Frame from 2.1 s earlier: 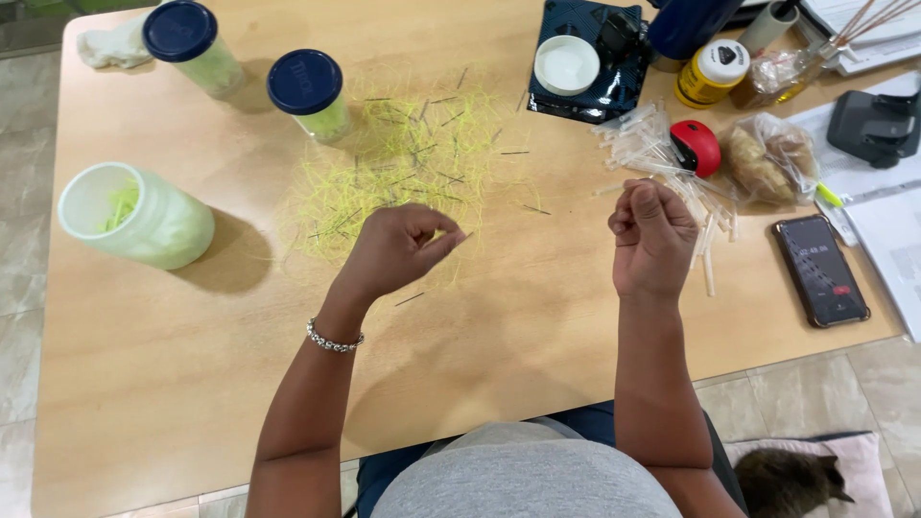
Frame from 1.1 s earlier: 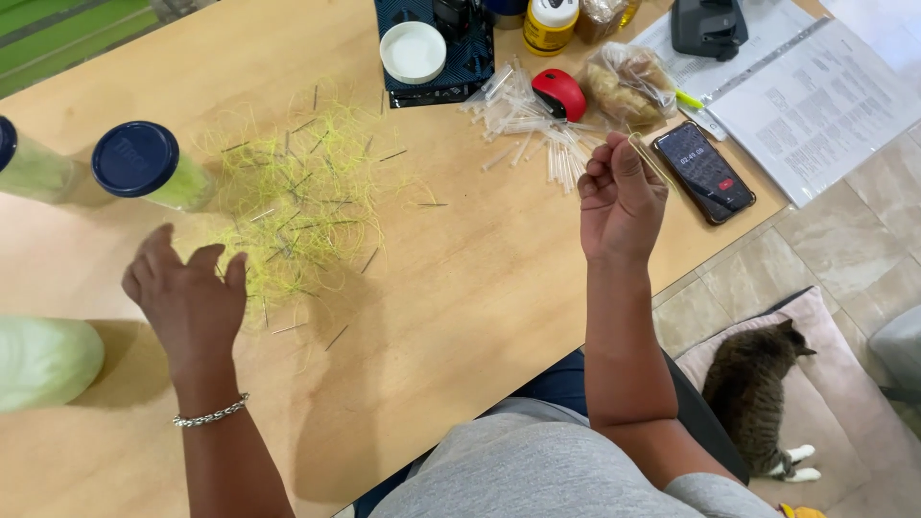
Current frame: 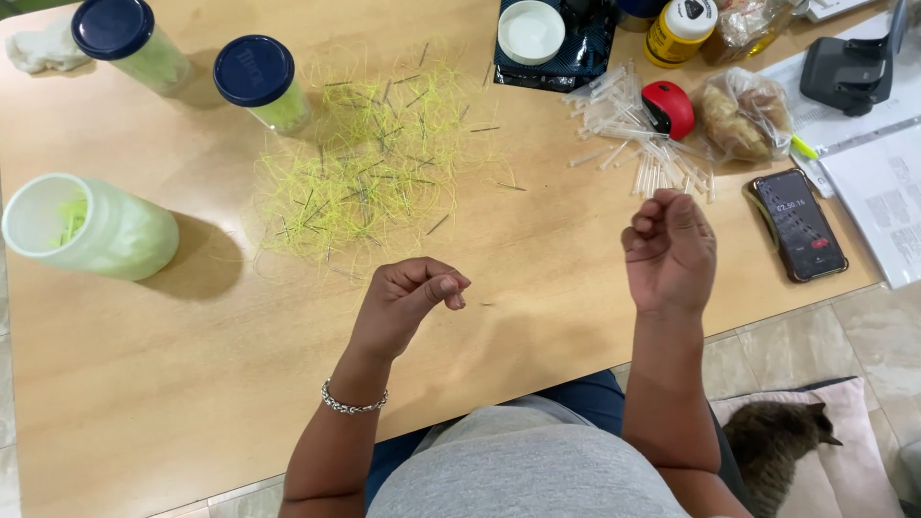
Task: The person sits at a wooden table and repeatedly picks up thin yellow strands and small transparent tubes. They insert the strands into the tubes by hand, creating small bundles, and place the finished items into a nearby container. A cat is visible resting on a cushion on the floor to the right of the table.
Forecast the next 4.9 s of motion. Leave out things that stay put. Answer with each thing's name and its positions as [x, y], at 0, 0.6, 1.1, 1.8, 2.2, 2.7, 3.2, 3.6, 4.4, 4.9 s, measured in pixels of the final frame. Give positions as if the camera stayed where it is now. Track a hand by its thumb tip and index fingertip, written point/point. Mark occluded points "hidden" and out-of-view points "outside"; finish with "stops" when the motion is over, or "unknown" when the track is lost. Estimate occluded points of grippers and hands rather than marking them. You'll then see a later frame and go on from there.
yellow strand with a needle: [561, 252] [597, 229] [469, 269] [508, 268] [498, 269] [507, 265] [567, 261] [608, 251] [564, 293] [534, 258]
left hand: [455, 278]/[463, 281] [437, 258]/[455, 265] [456, 252]/[478, 248] [496, 284]/[512, 275] [492, 270]/[502, 255] [499, 259]/[516, 251] [396, 211]/[406, 216] [430, 228]/[423, 261] [539, 315]/[553, 303] [518, 271]/[527, 241]
right hand: [686, 200]/[660, 196] [742, 190]/[726, 187] [584, 277]/[580, 239] [512, 262]/[505, 256] [502, 266]/[495, 261] [516, 275]/[509, 275] [798, 335]/[807, 351] [881, 298]/[902, 288] [591, 274]/[576, 281] [546, 272]/[539, 260]

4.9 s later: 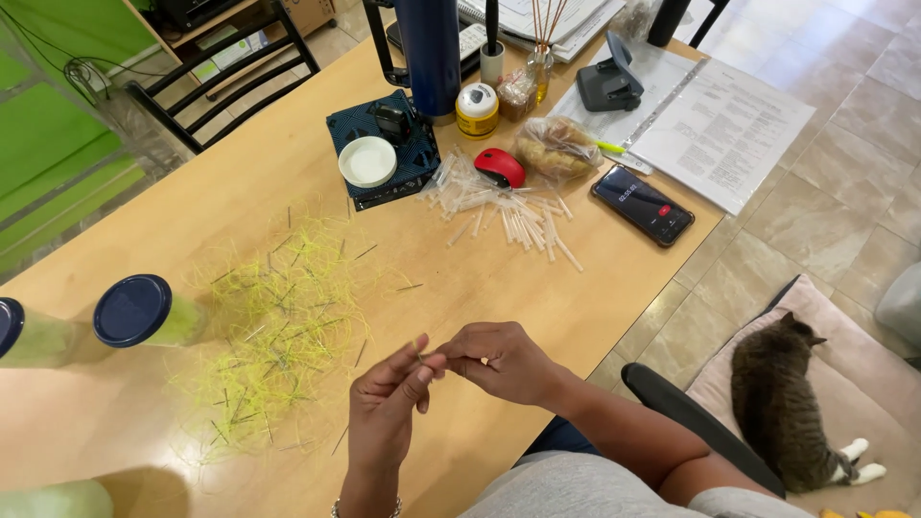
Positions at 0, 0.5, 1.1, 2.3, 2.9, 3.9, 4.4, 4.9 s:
yellow strand with a needle: [432, 355] [429, 362] [363, 340] [456, 389] [406, 374] [356, 349] [426, 375] [447, 390]
left hand: [427, 372]/[424, 342] [425, 372]/[430, 361] [365, 349]/[362, 330] [446, 413]/[462, 392] [412, 387]/[397, 358] [348, 358]/[355, 352] [426, 392]/[431, 370] [441, 413]/[452, 390]
right hand: [444, 365]/[431, 359] [445, 372]/[443, 376] [725, 263]/[692, 240] [459, 365]/[447, 372] [432, 388]/[425, 388] [553, 278]/[553, 287] [447, 365]/[423, 370] [449, 370]/[441, 376]

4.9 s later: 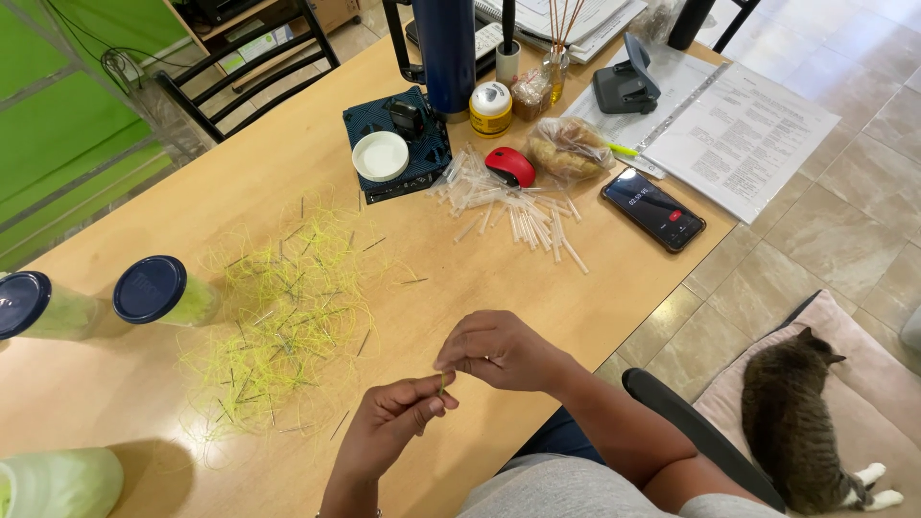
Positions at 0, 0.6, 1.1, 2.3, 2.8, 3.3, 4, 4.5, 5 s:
yellow strand with a needle: [445, 380] [407, 356] [401, 333] [408, 355] [428, 343] [404, 339] [426, 359] [423, 345] [415, 354]
left hand: [438, 402]/[450, 381] [412, 365]/[407, 347] [405, 345]/[406, 332] [418, 371]/[410, 341] [425, 354]/[434, 341] [411, 353]/[409, 327] [429, 368]/[417, 346] [414, 353]/[411, 344] [430, 350]/[434, 347]
right hand: [446, 360]/[438, 365] [437, 377]/[432, 377] [526, 321]/[524, 336] [432, 360]/[425, 360] [440, 346]/[440, 351] [462, 320]/[457, 317] [429, 350]/[427, 353] [437, 337]/[436, 339] [425, 365]/[412, 342]

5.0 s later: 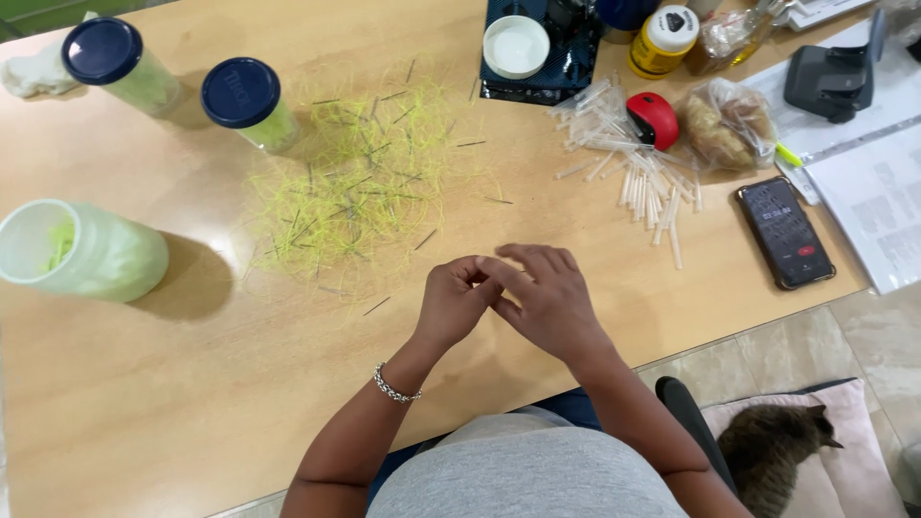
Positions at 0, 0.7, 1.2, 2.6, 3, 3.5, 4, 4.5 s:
yellow strand with a needle: [484, 273] [530, 261] [553, 242] [525, 237] [526, 251] [527, 249] [528, 252] [517, 266]
left hand: [498, 275]/[502, 275] [538, 263]/[533, 258] [551, 245]/[548, 245] [494, 244]/[499, 234] [511, 259]/[521, 250] [515, 259]/[522, 258] [521, 252]/[528, 249] [513, 271]/[517, 271]
right hand: [490, 288]/[491, 261] [535, 261]/[532, 255] [563, 236]/[559, 236] [557, 229]/[555, 233] [536, 245]/[536, 249] [537, 246]/[538, 249] [538, 247]/[538, 251] [524, 270]/[522, 267]

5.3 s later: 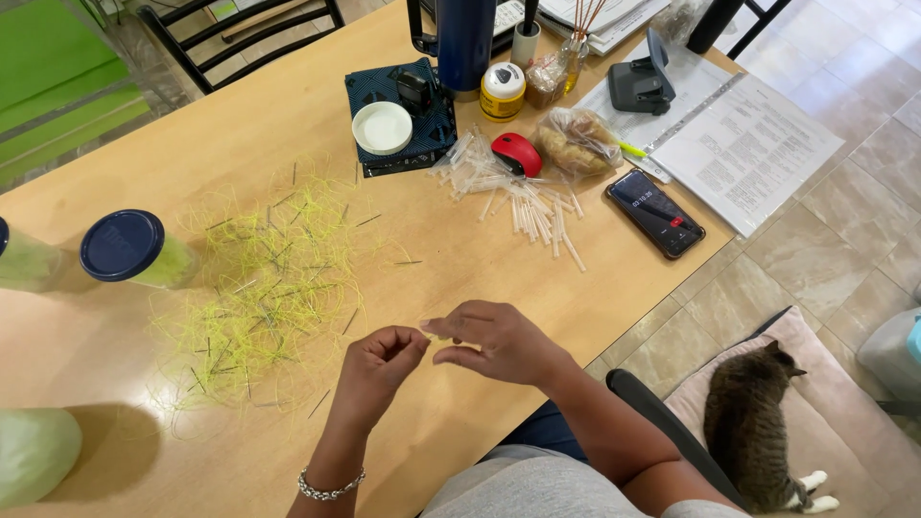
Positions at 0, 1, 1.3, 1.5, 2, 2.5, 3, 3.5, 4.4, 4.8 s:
yellow strand with a needle: [432, 338] [431, 335] [433, 333] [435, 329] [428, 335] [427, 341] [423, 336] [426, 322] [329, 338] outside
left hand: [425, 342]/[427, 352] [426, 346]/[426, 347] [429, 343]/[431, 343] [431, 339]/[432, 337] [421, 338]/[419, 342] [425, 342]/[421, 344] [416, 338]/[419, 339] [422, 330]/[430, 318] [313, 345]/[330, 339] outside
right hand: [436, 361]/[424, 328] [435, 341]/[426, 331] [442, 334]/[436, 330] [442, 333]/[440, 329] [430, 338]/[428, 333] [427, 345]/[426, 340] [426, 337]/[424, 331] [426, 324]/[428, 315] [415, 316]/[405, 307] [428, 314]/[419, 305]

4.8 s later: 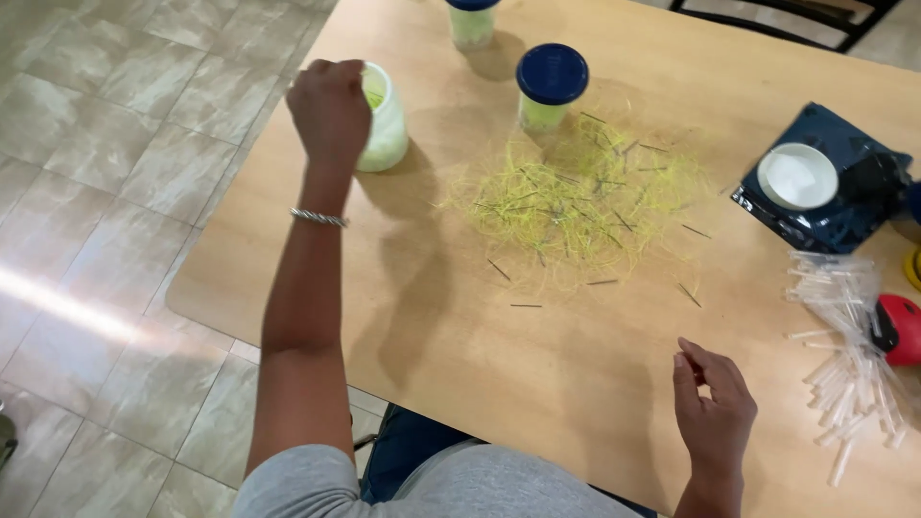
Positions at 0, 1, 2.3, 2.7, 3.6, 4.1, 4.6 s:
yellow strand with a needle: hidden [610, 245] outside [700, 339] [753, 317] [789, 323] [744, 271]
tangled pile of yellow strands: [578, 194] [640, 213] [572, 196] stops
left hand: [353, 89]/[367, 72] [607, 225]/[601, 221] [541, 196]/[525, 139] [685, 371]/[717, 325] [519, 191]/[522, 195] [634, 280]/[646, 264] [718, 275]/[729, 273]
right hand: [684, 359]/[685, 344] [614, 301]/[623, 262] outside [736, 344]/[728, 325] outside [807, 362]/[796, 352] [856, 283]/[813, 276]

